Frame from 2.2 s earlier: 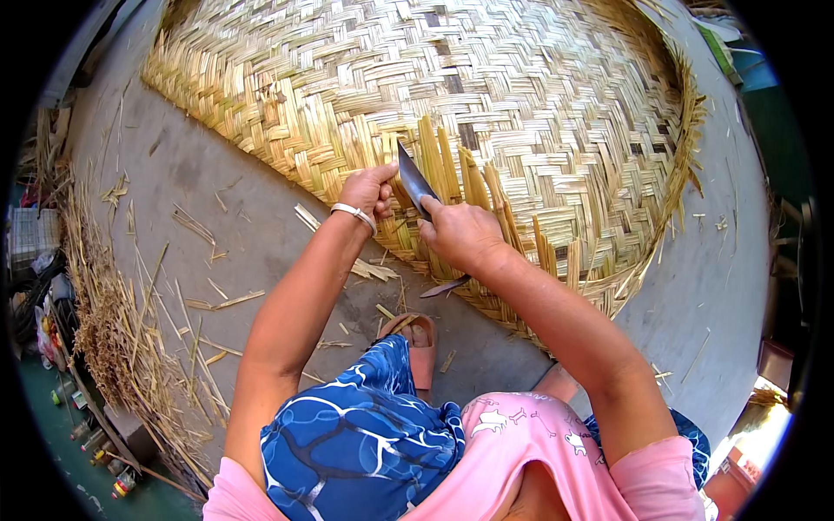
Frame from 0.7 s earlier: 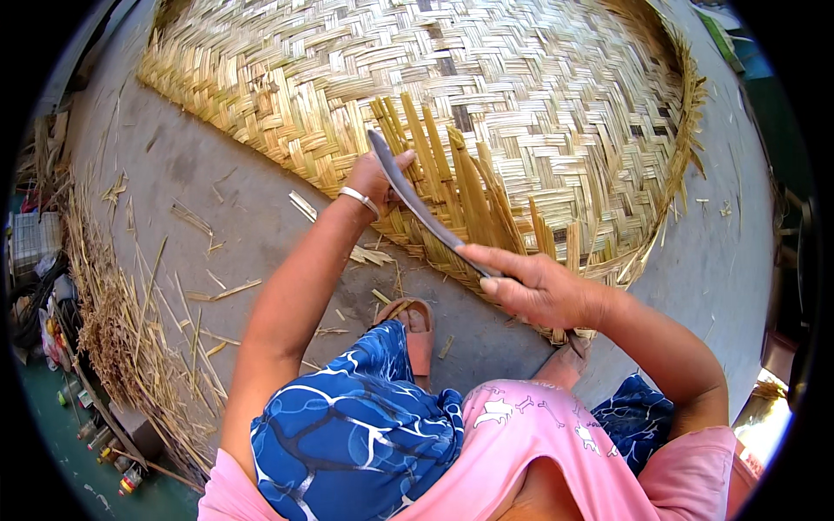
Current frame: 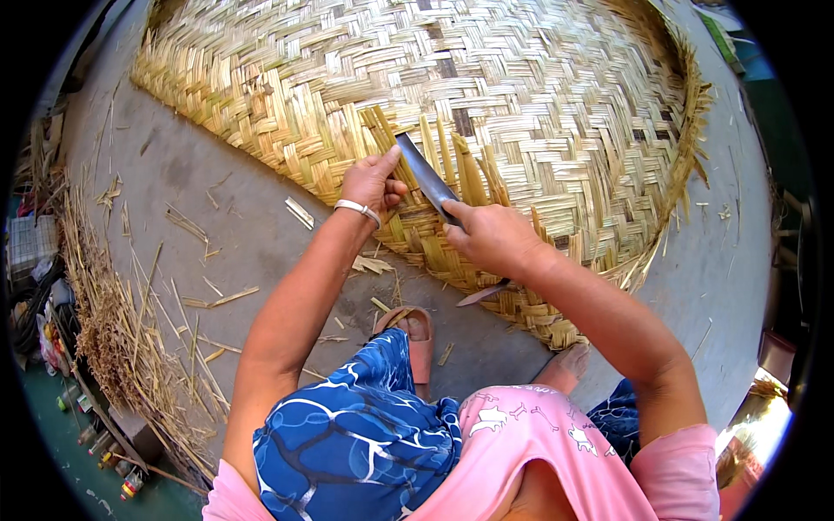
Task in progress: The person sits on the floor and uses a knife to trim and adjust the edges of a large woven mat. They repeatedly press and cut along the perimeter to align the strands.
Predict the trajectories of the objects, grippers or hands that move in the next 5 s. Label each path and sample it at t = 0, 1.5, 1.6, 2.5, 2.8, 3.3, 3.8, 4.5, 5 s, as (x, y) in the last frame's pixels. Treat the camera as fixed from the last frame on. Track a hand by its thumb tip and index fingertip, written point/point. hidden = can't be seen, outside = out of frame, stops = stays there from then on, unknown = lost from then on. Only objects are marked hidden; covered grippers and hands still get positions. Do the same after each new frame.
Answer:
long curved metal knife: (446, 206) (485, 258) (505, 272) (475, 227) (451, 205) (460, 214) (458, 213) (482, 327) (498, 237)
left hand: (399, 149)/(392, 164) (414, 172)/(380, 179) (412, 171)/(380, 179) (413, 164)/(409, 174) (419, 161)/(412, 173) (423, 176)/(418, 183) (434, 186)/(409, 191) (460, 181)/(462, 180) (436, 182)/(430, 190)
right hand: (452, 228)/(451, 204) (505, 296)/(502, 267) (522, 306)/(517, 277) (488, 253)/(481, 230) (458, 232)/(459, 212) (465, 242)/(464, 218) (464, 245)/(466, 218) (533, 378)/(500, 335) (513, 269)/(503, 243)

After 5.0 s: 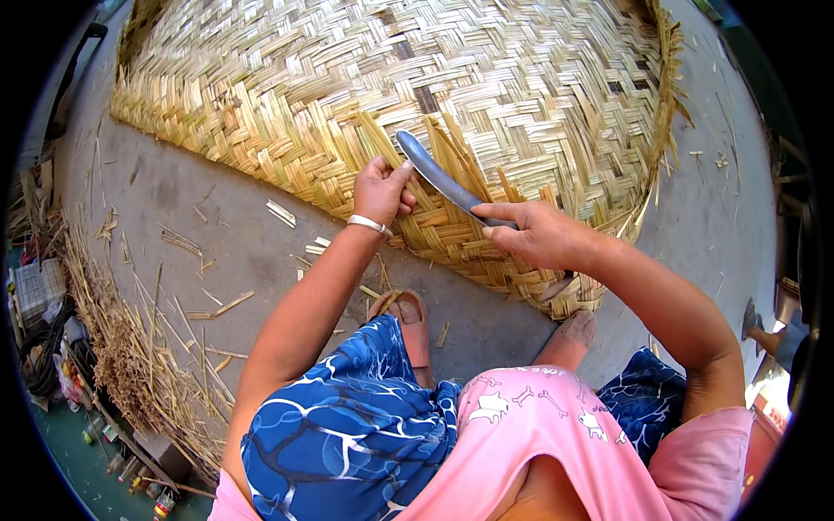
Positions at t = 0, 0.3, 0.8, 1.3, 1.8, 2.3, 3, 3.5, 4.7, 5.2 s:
long curved metal knife: (474, 206) (467, 208) (453, 197) (486, 230) (479, 321) (499, 219) (472, 201) (471, 198) (527, 241) (511, 232)
left hand: (410, 161)/(405, 171) (401, 148)/(399, 159) (413, 148)/(407, 163) (425, 180)/(398, 184) (444, 162)/(445, 158) (432, 174)/(424, 185) (435, 169)/(430, 181) (437, 179)/(420, 192) (462, 185)/(456, 194) (455, 182)/(451, 189)
right hand: (493, 237)/(483, 212) (478, 235)/(472, 208) (465, 223)/(463, 204) (501, 266)/(493, 235) (539, 370)/(503, 328) (520, 250)/(509, 229) (480, 230)/(475, 201) (483, 229)/(477, 200) (549, 277)/(533, 248) (529, 265)/(526, 242)

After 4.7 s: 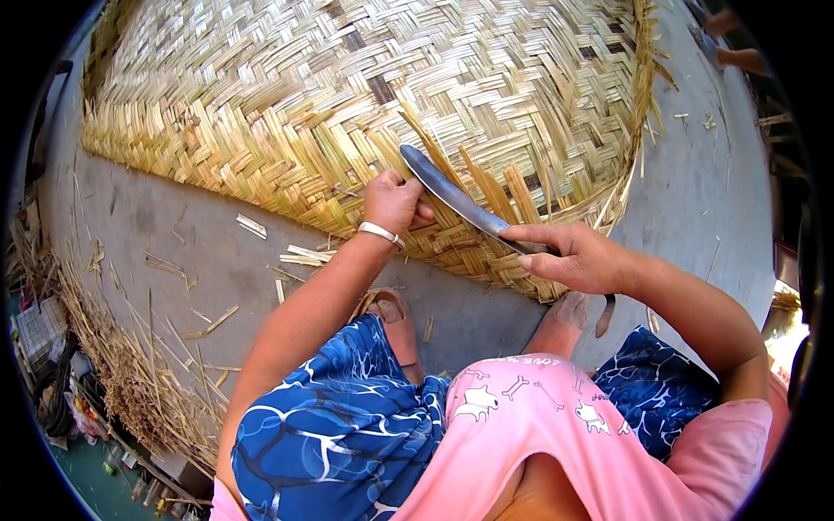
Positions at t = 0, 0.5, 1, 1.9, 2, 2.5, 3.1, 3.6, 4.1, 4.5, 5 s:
long curved metal knife: (498, 229) (483, 220) (482, 219) (479, 218) (473, 212) (466, 200) (465, 198) (552, 265) (500, 287) (495, 266) (514, 229)
left hand: (428, 174)/(423, 185) (420, 173)/(417, 180) (418, 169)/(417, 178) (414, 160)/(415, 174) (414, 160)/(415, 175) (436, 182)/(437, 194) (445, 188)/(405, 196) (429, 160)/(419, 170) (453, 181)/(453, 187) (450, 181)/(456, 186) (446, 184)/(434, 201)
right hand: (525, 266)/(507, 235) (504, 254)/(500, 228) (503, 257)/(497, 230) (495, 253)/(487, 224) (485, 244)/(477, 215) (477, 235)/(468, 199) (481, 239)/(472, 203) (599, 311)/(567, 271) (543, 333)/(508, 296) (532, 304)/(502, 270) (533, 261)/(520, 235)

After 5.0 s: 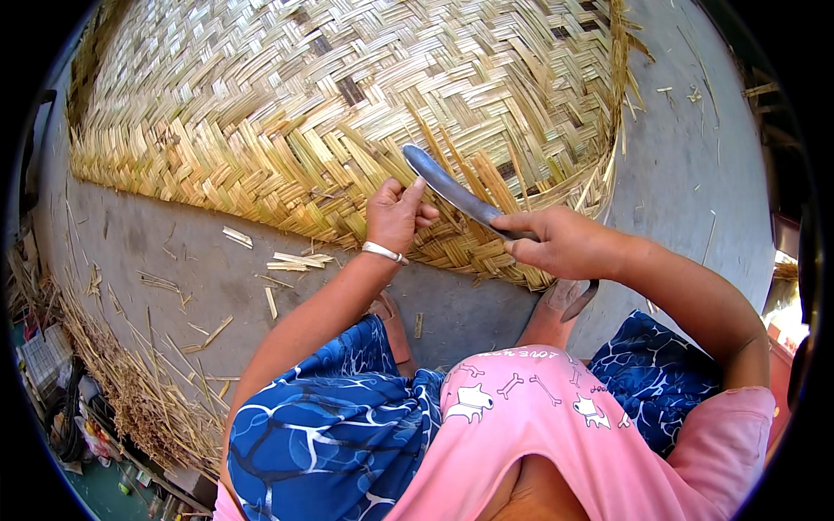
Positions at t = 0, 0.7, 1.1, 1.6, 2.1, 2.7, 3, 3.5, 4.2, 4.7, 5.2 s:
long curved metal knife: (493, 218) (464, 195) (460, 191) (473, 199) (573, 255) (532, 193) (507, 176) (506, 163) (507, 155) (509, 160) (519, 213)
left hand: (422, 178)/(412, 196) (421, 168)/(419, 181) (424, 159)/(423, 172) (433, 175)/(407, 185) (422, 169)/(417, 171) (425, 181)/(421, 184) (440, 198)/(431, 195) (461, 224)/(455, 212) (452, 187)/(448, 181) (446, 174)/(432, 179) (430, 195)/(427, 188)
right hand: (514, 249)/(501, 224) (481, 232)/(473, 202) (478, 227)/(468, 195) (496, 241)/(482, 205) (637, 306)/(599, 269) (564, 242)/(550, 204) (527, 210)/(513, 177) (518, 202)/(511, 171) (516, 192)/(511, 154) (524, 195)/(515, 160) (527, 262)/(530, 211)

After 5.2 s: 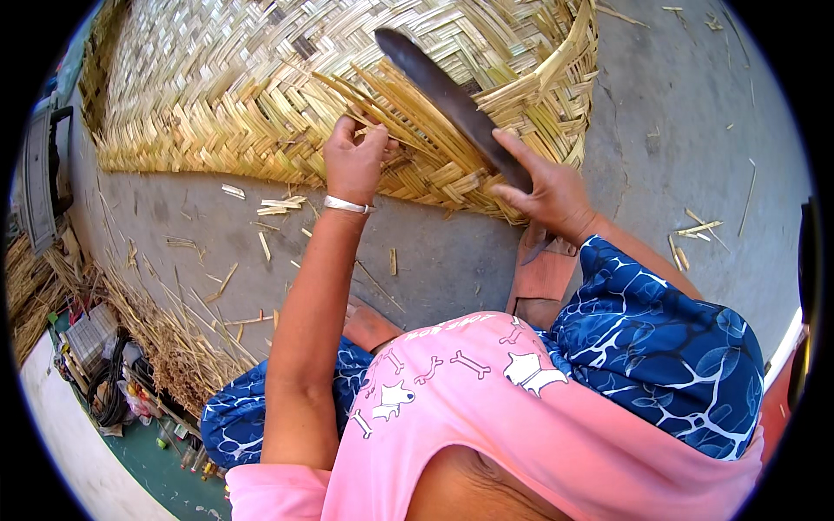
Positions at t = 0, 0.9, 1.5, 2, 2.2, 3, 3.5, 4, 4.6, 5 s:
long curved metal knife: (485, 135) (469, 132) (468, 129) (468, 129) (468, 127) (461, 124) (459, 122) (455, 119) (462, 121) (471, 123)
left hand: (379, 126)/(378, 120) (400, 122)/(397, 121) (410, 116)/(417, 120) (403, 122)/(394, 126) (406, 125)/(401, 132) (402, 127)/(394, 126) (405, 123)/(395, 124) (402, 123)/(400, 125) (422, 110)/(417, 114) (405, 103)/(395, 117)
right hand: (502, 192)/(497, 132) (492, 190)/(474, 135) (494, 187)/(474, 134) (494, 188)/(477, 133) (493, 186)/(476, 130) (491, 188)/(467, 130) (494, 187)/(465, 130) (485, 192)/(457, 129) (490, 189)/(467, 130) (516, 193)/(486, 129)

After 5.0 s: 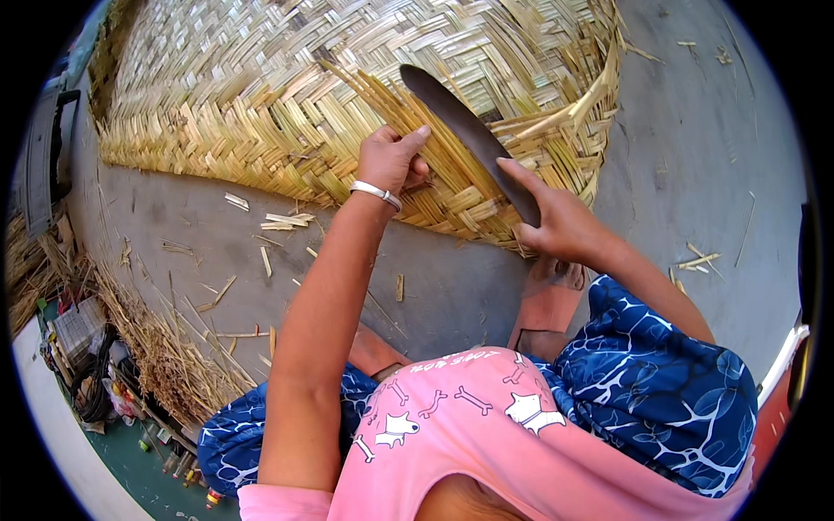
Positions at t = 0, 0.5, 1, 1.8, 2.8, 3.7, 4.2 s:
long curved metal knife: (493, 154) (516, 167) (474, 129) (481, 138) (484, 165) (462, 144) (458, 133)
left hand: (426, 127)/(415, 141) (363, 79)/(363, 85) (349, 92)/(340, 88) (389, 138)/(387, 136) (392, 122)/(400, 132) (416, 122)/(414, 133) (422, 141)/(389, 134)
right hand: (534, 228)/(507, 161) (569, 220)/(537, 175) (514, 153)/(484, 119) (518, 187)/(493, 143) (512, 198)/(498, 173) (485, 171)/(476, 152) (481, 160)/(465, 138)

